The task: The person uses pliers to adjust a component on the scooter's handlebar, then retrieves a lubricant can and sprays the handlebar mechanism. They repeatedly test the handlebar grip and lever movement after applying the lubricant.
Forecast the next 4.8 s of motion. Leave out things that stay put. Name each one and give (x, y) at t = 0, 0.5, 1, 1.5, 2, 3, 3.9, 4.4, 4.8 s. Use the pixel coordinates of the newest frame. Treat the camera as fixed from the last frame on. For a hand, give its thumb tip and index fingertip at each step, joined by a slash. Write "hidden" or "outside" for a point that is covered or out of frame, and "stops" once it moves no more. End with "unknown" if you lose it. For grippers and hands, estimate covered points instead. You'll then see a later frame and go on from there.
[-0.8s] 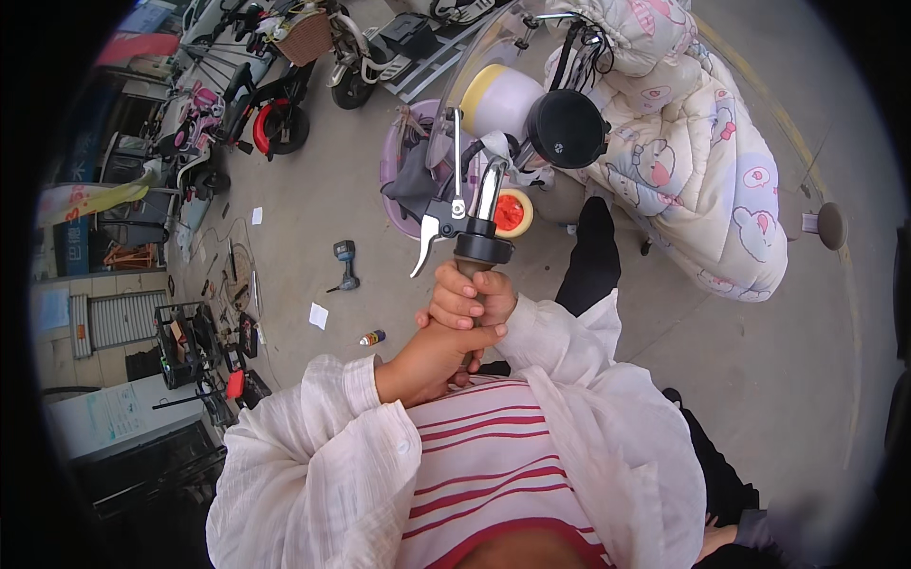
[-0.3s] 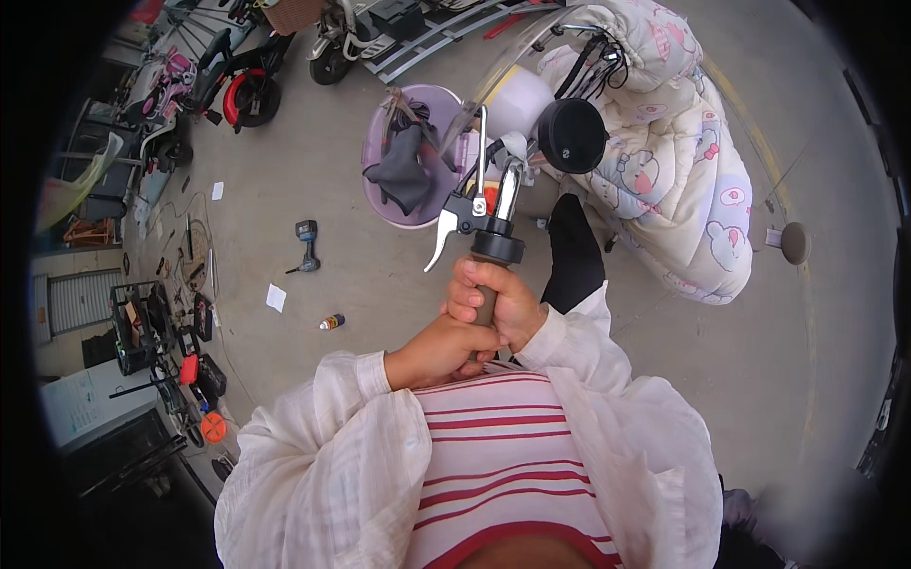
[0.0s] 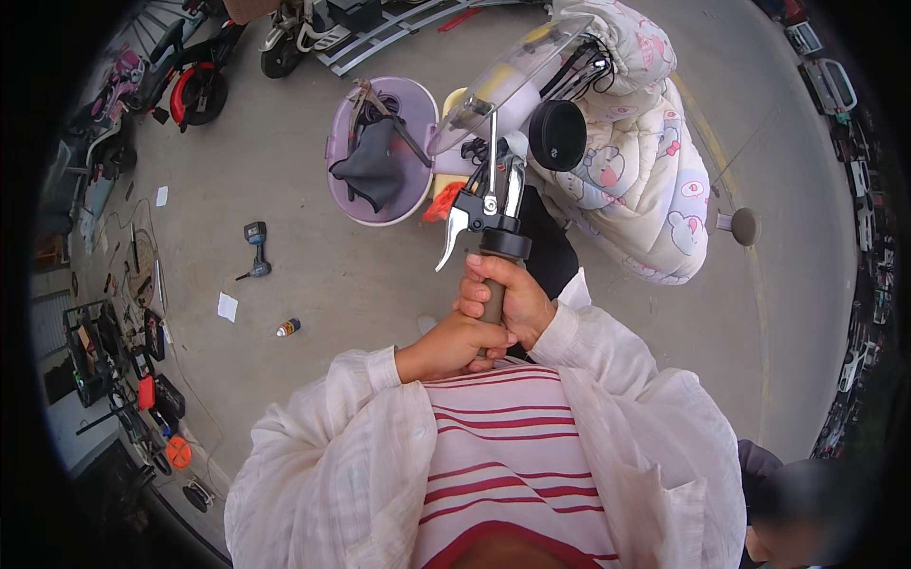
left hand: (510, 338)/(501, 342) (514, 345)/(496, 354) (501, 324)/(517, 330) (504, 316)/(480, 329) (496, 317)/(483, 329) (495, 324)/(483, 339) (515, 352)/(506, 353) (510, 330)/(513, 336) (506, 310)/(491, 322)
right hand: (474, 259)/(484, 280) (477, 257)/(488, 276) (481, 261)/(489, 274) (460, 258)/(469, 278) (458, 270)/(468, 282) (494, 265)/(487, 284) (481, 256)/(489, 280) (482, 258)/(489, 273) (465, 258)/(473, 278)

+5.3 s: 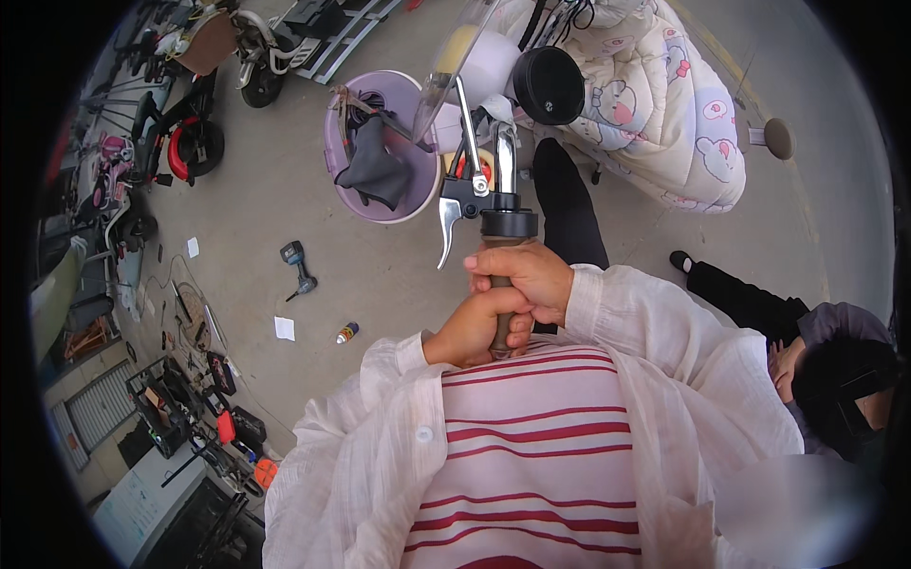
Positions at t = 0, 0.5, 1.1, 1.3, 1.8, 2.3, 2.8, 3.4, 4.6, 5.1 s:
brown handlebar grip: (503, 296) (513, 298) (517, 291) (515, 294) (525, 298) (523, 294) (509, 296) stops
left hand: (526, 300)/(515, 316) (513, 302)/(513, 317) (531, 310)/(522, 319) (541, 316)/(530, 321) (557, 323)/(550, 324) (547, 313)/(553, 313) (538, 294)/(521, 310) (518, 308)/(512, 326) (393, 323)/(417, 324) (357, 306)/(362, 297)
right hand: (472, 261)/(486, 277) (487, 264)/(484, 273) (496, 252)/(503, 270) (487, 253)/(502, 272) (501, 244)/(516, 263) (502, 241)/(516, 251) (476, 248)/(492, 271) (478, 275)/(480, 282) (580, 327)/(565, 334) (554, 291)/(543, 301)

